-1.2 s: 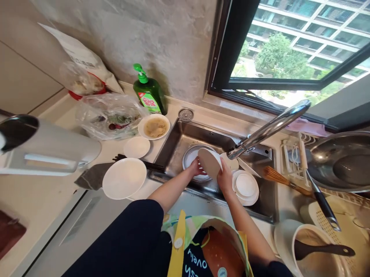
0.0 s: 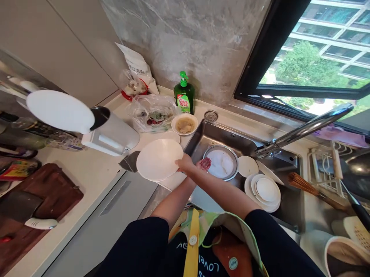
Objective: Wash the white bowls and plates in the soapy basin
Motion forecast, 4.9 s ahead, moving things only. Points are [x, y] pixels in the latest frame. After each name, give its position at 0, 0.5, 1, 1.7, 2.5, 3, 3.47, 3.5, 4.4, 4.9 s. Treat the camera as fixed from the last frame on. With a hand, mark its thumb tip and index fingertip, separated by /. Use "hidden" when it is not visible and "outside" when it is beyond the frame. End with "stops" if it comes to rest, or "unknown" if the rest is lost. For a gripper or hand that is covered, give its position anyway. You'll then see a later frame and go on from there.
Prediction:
shallow white footed bowl: [270, 172] [270, 172] [270, 172] [269, 170] [237, 167] [209, 158] [214, 162] [214, 162] [214, 164] [215, 165]
white dishcloth: hidden hidden hidden hidden hidden [223, 160] [224, 160] [223, 159] [226, 160] [230, 164]
right hand: [174, 163]/[173, 155] [175, 164]/[179, 162] [272, 186]/[273, 183] [272, 175]/[272, 173] [240, 178]/[241, 183] [220, 167]/[218, 162] [222, 161]/[223, 159] [222, 160]/[222, 159] [217, 159]/[216, 157] [222, 163]/[221, 163]

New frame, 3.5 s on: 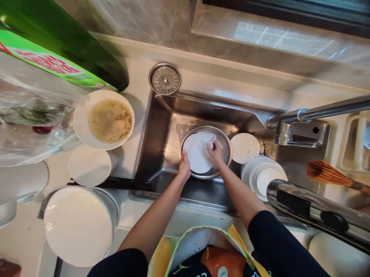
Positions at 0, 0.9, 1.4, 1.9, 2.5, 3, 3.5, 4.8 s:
white dishcloth: [211, 144] [214, 145] [220, 148] [190, 148] [209, 146] [214, 143] [188, 147] [204, 158]
right hand: [209, 146]/[210, 144] [201, 147]/[200, 144] [210, 149]/[209, 148] [193, 161]/[186, 152] [198, 155]/[196, 147] [206, 156]/[205, 147] [188, 158]/[183, 150] [201, 164]/[198, 156]

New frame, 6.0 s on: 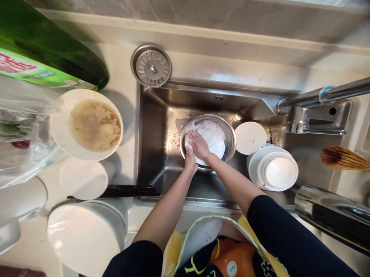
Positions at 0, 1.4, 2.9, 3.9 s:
white dishcloth: [191, 137] [210, 136] [206, 152] [188, 143]
right hand: [190, 142]/[188, 134] [195, 138]/[195, 132] [211, 140]/[205, 140] [194, 150]/[187, 142]

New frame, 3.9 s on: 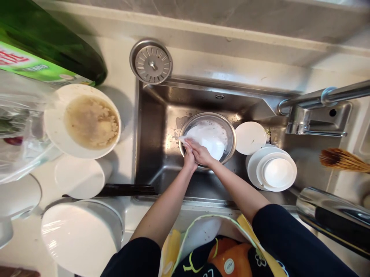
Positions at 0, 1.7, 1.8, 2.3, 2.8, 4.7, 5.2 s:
shallow white footed bowl: [206, 145] [207, 141] [205, 142] [197, 143] hidden [199, 146] [203, 148]
white dishcloth: [187, 142] hidden hidden [219, 136] [208, 138] [197, 136] [210, 145]
left hand: [184, 144]/[192, 140] [183, 138]/[189, 138] [181, 138]/[187, 137] [191, 144]/[191, 150] unknown
right hand: [193, 149]/[186, 141] [231, 133]/[230, 144] [227, 132]/[224, 141] [212, 141]/[212, 131] [199, 152]/[194, 139] [201, 137]/[199, 128] unknown

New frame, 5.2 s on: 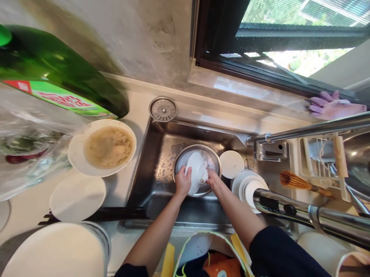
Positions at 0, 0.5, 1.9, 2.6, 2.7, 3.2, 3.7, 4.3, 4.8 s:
white dishcloth: [200, 169] [209, 177] [191, 167] [192, 160] [193, 160] [194, 159] [198, 156] [202, 172] [202, 172]

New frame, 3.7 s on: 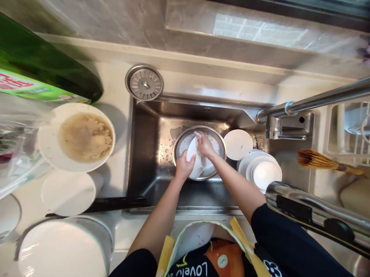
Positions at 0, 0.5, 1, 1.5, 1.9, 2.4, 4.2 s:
shallow white footed bowl: [194, 157] [195, 157] [195, 157] [195, 156] [195, 157] [190, 150] [193, 149]
white dishcloth: [198, 138] [204, 155] [204, 155] [206, 150] [207, 147] [209, 143] hidden
left hand: [194, 155]/[192, 154] [195, 155]/[193, 155] [195, 156]/[193, 157] [195, 156]/[192, 157] [194, 155]/[191, 156] [186, 151]/[184, 153] [189, 153]/[187, 156]

